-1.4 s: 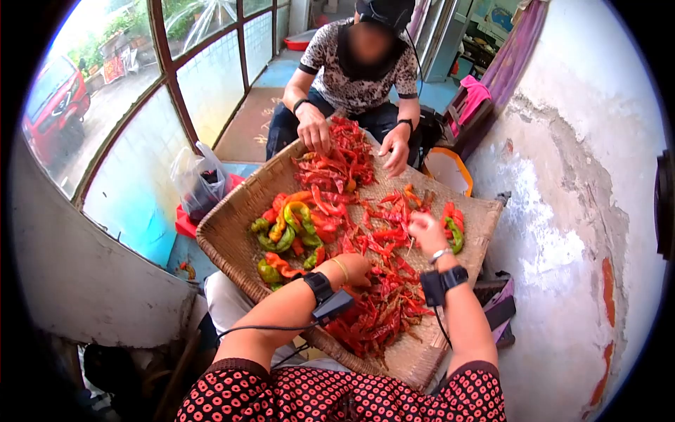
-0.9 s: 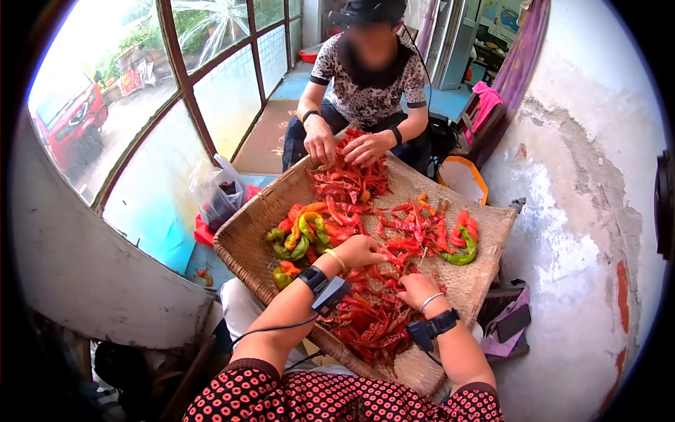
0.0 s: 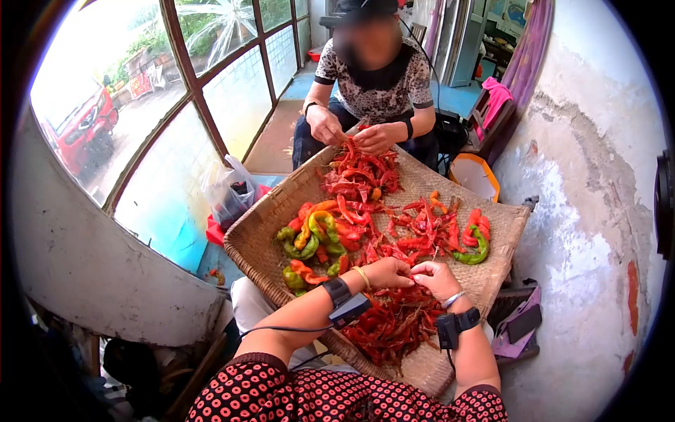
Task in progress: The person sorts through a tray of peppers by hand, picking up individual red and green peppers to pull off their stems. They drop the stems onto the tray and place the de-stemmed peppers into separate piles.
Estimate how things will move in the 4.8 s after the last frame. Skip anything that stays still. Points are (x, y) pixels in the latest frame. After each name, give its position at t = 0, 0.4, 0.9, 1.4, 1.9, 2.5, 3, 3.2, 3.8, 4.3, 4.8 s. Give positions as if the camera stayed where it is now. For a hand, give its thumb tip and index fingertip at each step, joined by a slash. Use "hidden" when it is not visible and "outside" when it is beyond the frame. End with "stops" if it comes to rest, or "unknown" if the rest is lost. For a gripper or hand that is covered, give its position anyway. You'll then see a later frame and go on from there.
red chili pepper: (411, 275) (413, 274) (410, 274) (403, 231) hidden hidden hidden hidden hidden hidden hidden
red chili pepper: hidden hidden hidden (408, 287) (413, 282) (411, 217) hidden hidden hidden hidden hidden
thin dried red chili pepper: hidden hidden hidden hidden hidden hidden (404, 278) (406, 276) (419, 267) (415, 275) (411, 276)
left hand: (411, 282)/(409, 278) (410, 282)/(410, 276) (412, 284)/(400, 281) (410, 233)/(411, 220) (411, 287)/(413, 279) (409, 239)/(409, 241) (392, 263)/(388, 253) (389, 269)/(386, 255) (390, 248)/(385, 243) (416, 272)/(418, 269) (408, 266)/(401, 264)
right hand: (415, 274)/(412, 270) (418, 271)/(414, 267) (413, 270)/(409, 266) (405, 293)/(406, 279) (417, 279)/(414, 275) (415, 277)/(417, 268) (412, 287)/(411, 278) (417, 281)/(412, 274) (431, 271)/(426, 264) (418, 278)/(413, 271) (424, 275)/(417, 274)

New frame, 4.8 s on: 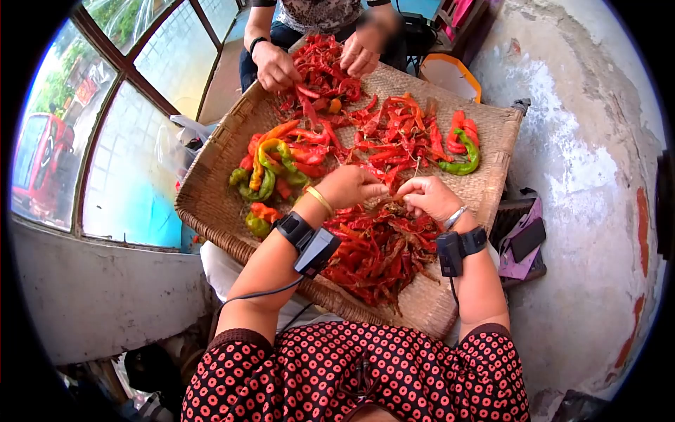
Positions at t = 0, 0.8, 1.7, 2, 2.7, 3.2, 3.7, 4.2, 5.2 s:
long red chili pepper: hidden (392, 218) (414, 166) (412, 156) hidden hidden hidden hidden hidden
small red chili pepper: hidden hidden hidden (392, 181) (417, 157) (430, 126) hidden hidden hidden
left hand: (384, 186)/(376, 185) (378, 219)/(378, 211) (359, 221)/(362, 220) (361, 225)/(363, 223) (367, 193)/(366, 187) (356, 184)/(353, 181) (354, 177)/(352, 169) (362, 182)/(364, 169) (357, 180)/(359, 178)
right hand: (406, 195)/(397, 194) (401, 226)/(405, 214) (429, 148)/(417, 141) (393, 186)/(394, 168) (426, 151)/(421, 141) (425, 124)/(441, 108) (385, 180)/(395, 168) (394, 170)/(400, 165) (383, 180)/(391, 176)

